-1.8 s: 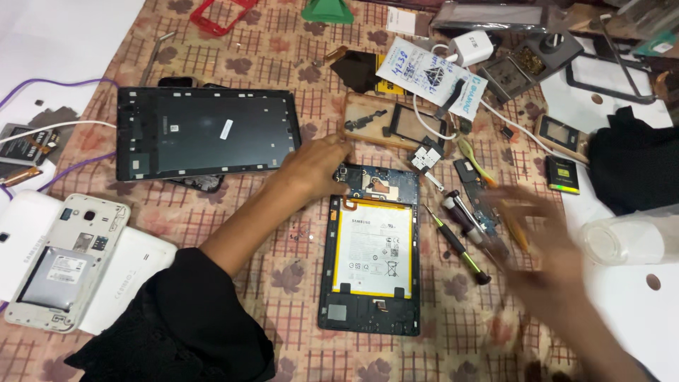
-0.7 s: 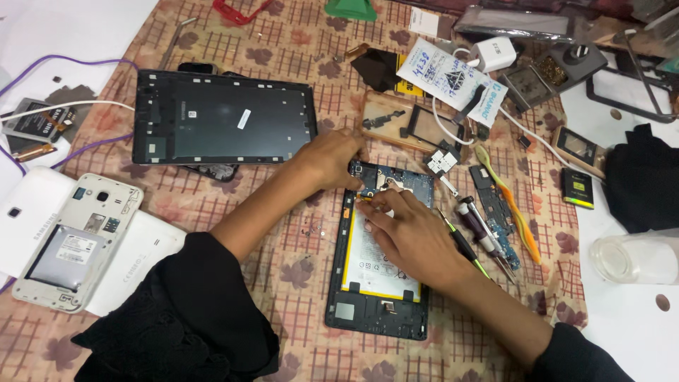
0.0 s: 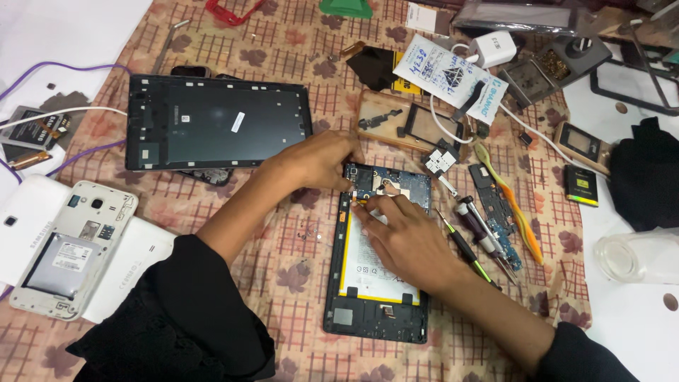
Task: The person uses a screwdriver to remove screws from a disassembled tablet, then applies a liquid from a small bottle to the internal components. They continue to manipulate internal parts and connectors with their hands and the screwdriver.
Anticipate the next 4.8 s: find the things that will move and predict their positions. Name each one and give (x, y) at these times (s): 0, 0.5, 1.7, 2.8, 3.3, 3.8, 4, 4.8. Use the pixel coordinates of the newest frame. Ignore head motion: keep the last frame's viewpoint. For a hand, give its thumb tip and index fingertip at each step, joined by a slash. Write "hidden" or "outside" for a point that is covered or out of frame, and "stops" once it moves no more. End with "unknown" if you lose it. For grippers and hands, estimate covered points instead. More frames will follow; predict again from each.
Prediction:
left hand: (346, 190)/(354, 160) (350, 194)/(355, 161) (352, 185)/(357, 160) (354, 187)/(356, 162) (353, 195)/(355, 162) (359, 184)/(357, 161) (365, 181)/(356, 162) (366, 187)/(357, 163)
right hand: (373, 236)/(356, 209) (374, 237)/(356, 213) (365, 219)/(362, 201) (395, 210)/(379, 194) (453, 179)/(433, 147) (398, 197)/(391, 181) (392, 193)/(388, 183) (407, 179)/(396, 173)

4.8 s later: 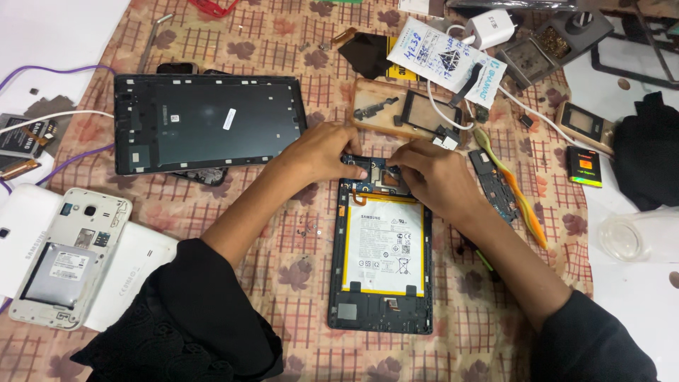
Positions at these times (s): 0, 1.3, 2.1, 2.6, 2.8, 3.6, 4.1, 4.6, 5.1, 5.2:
silver metal shield plate: (446, 143) (446, 143) (441, 149) (439, 152) (438, 156) (402, 173) (399, 150) (376, 170) (364, 185) (364, 185)
left hand: (362, 178)/(352, 154) (360, 180)/(352, 153) (361, 178)/(352, 153) (359, 167)/(350, 156) (359, 156)/(353, 154) (399, 161)/(406, 147) (389, 148)/(389, 147) (358, 172)/(368, 154) (356, 178)/(359, 151) (355, 183)/(359, 155)
right hand: (403, 167)/(392, 162) (420, 175)/(392, 163) (444, 166)/(410, 154) (455, 160)/(456, 139) (444, 169)/(445, 136) (432, 155)/(435, 152) (425, 157)/(425, 136) (406, 175)/(403, 171) (389, 206)/(381, 197) (389, 205)/(379, 194)

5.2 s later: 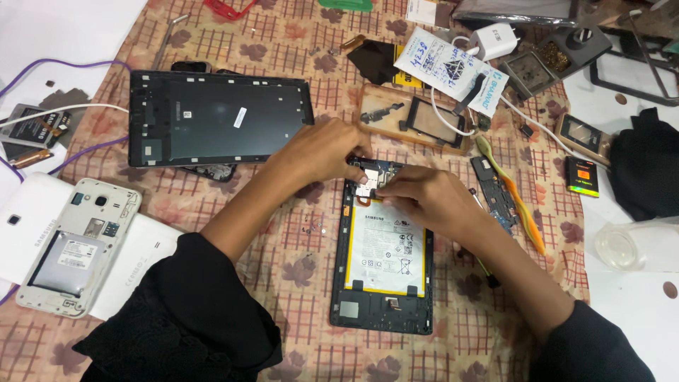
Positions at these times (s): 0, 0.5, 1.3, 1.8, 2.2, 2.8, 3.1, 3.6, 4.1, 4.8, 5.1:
green and black screwdriver: (484, 266) (484, 266) (484, 266) (484, 266) (484, 266) (484, 266) (484, 266) (484, 266) (472, 246) (505, 199) (519, 207)
left hand: (360, 181)/(364, 154) (369, 171)/(364, 150) (363, 174)/(360, 161) (382, 154)/(381, 148) (379, 158)/(378, 150) (355, 183)/(374, 161) (356, 184)/(373, 164) (356, 177)/(363, 172) (352, 192)/(367, 169) (352, 183)/(367, 162) (327, 163)/(332, 154)
right hand: (392, 204)/(383, 193) (396, 190)/(386, 179) (396, 174)/(395, 147) (397, 198)/(392, 189) (396, 197)/(392, 188) (399, 200)/(393, 192) (402, 200)/(395, 194) (421, 194)/(390, 192) (462, 257)/(472, 232) (503, 201)/(508, 184) (495, 204)/(503, 194)

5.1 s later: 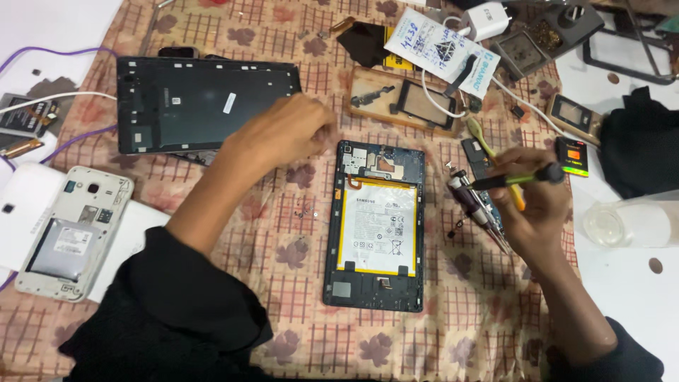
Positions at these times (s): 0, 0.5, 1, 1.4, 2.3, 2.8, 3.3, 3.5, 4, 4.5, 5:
green and black screwdriver: (509, 179) (506, 171) (483, 191) (480, 194) (445, 180) (442, 175) (381, 123) (375, 124) stops
left hand: (324, 147)/(329, 138) (283, 173)/(286, 165) (292, 198)/(303, 189) (292, 196)/(290, 187) (357, 207)/(358, 181) (349, 199)/(354, 171) (349, 217)/(346, 177) (348, 222)/(345, 177) stops
right hand: (491, 185)/(498, 175) (485, 187)/(563, 150) (466, 209)/(517, 178) (463, 212)/(514, 184) (417, 198)/(492, 173) (418, 194)/(482, 171) (382, 149)/(407, 111) (379, 151)/(399, 113) (378, 151)/(398, 112) (377, 153)/(396, 115) (380, 153)/(402, 116)

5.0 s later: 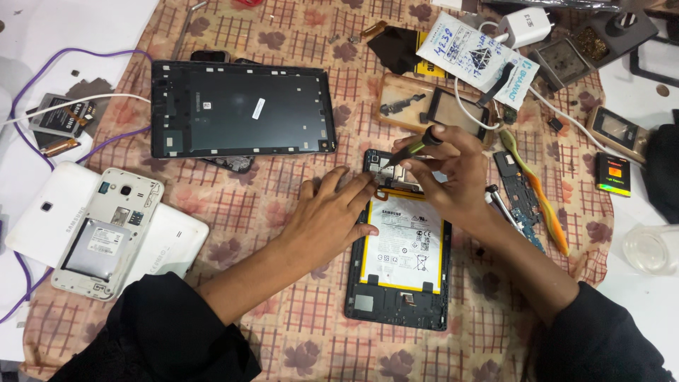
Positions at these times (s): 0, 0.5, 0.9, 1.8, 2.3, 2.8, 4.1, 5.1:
green and black screwdriver: (412, 150) (409, 154) (428, 175) (418, 194) (420, 172) (408, 153) (398, 149) (417, 142)
left hand: (374, 236)/(370, 186) (375, 226)/(368, 187) (369, 204)/(373, 187) (365, 204)/(368, 197) (369, 209)/(363, 175) (373, 235)/(370, 186) (373, 219)/(366, 186) (302, 196)/(318, 195)
right hand: (408, 165)/(434, 129) (406, 167)/(430, 134) (414, 183)/(466, 151) (404, 203)/(454, 180) (411, 182)/(453, 151) (405, 167)/(430, 130) (385, 164)/(415, 127) (393, 153)/(440, 113)

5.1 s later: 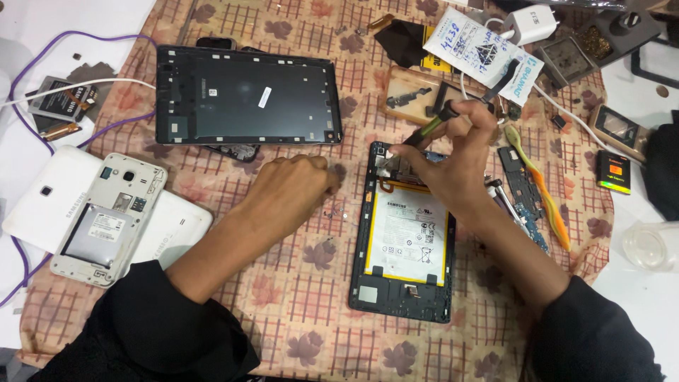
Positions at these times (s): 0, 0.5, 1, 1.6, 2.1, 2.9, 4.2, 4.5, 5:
green and black screwdriver: (424, 132) (413, 128) (417, 138) (413, 135) (420, 131) (409, 134) (440, 151) (431, 159) (424, 167)
left hand: (307, 186)/(323, 186) (311, 185)/(321, 186) (315, 186)/(322, 182) (306, 178)/(333, 170) (326, 181)/(339, 164) (333, 182)/(350, 166) (356, 188)/(364, 156) (364, 197)/(375, 160) (364, 198)/(374, 163)
right hand: (399, 143)/(449, 102) (403, 152)/(432, 114) (398, 149)/(436, 111) (394, 154)/(429, 109) (400, 151)/(439, 112) (404, 153)/(429, 117) (411, 166)/(482, 126) (403, 175)/(470, 136) (397, 184)/(464, 142)

